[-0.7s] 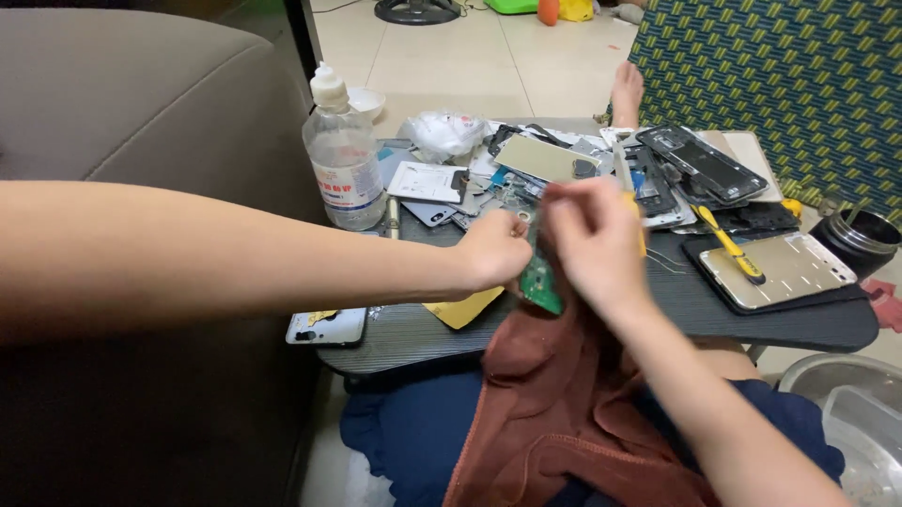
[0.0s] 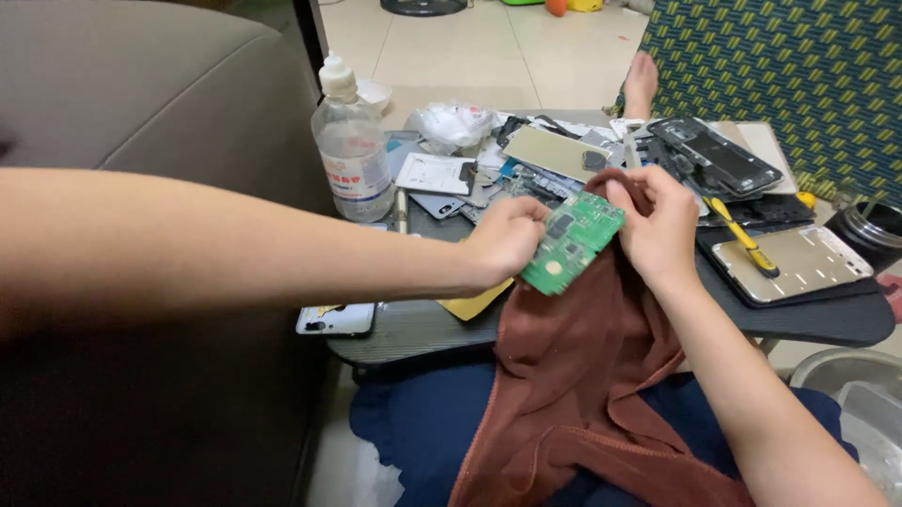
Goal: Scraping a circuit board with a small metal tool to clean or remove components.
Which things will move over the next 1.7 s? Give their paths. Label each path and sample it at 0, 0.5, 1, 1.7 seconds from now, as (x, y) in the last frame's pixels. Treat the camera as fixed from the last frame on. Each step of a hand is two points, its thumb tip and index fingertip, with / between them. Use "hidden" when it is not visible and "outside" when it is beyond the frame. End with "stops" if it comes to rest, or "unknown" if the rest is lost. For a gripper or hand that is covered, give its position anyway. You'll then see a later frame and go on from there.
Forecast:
green circuit board: (572, 241) (550, 230) (552, 239) (524, 288)
reddish-brown cloth: (578, 369) (572, 381) (575, 370) (570, 391)
left hand: (537, 230)/(555, 229) (534, 206)/(524, 220) (522, 214)/(524, 228) (523, 250)/(524, 256)
right hand: (612, 189)/(613, 183) (572, 197)/(562, 194) (608, 198)/(596, 186) (531, 224)/(530, 261)

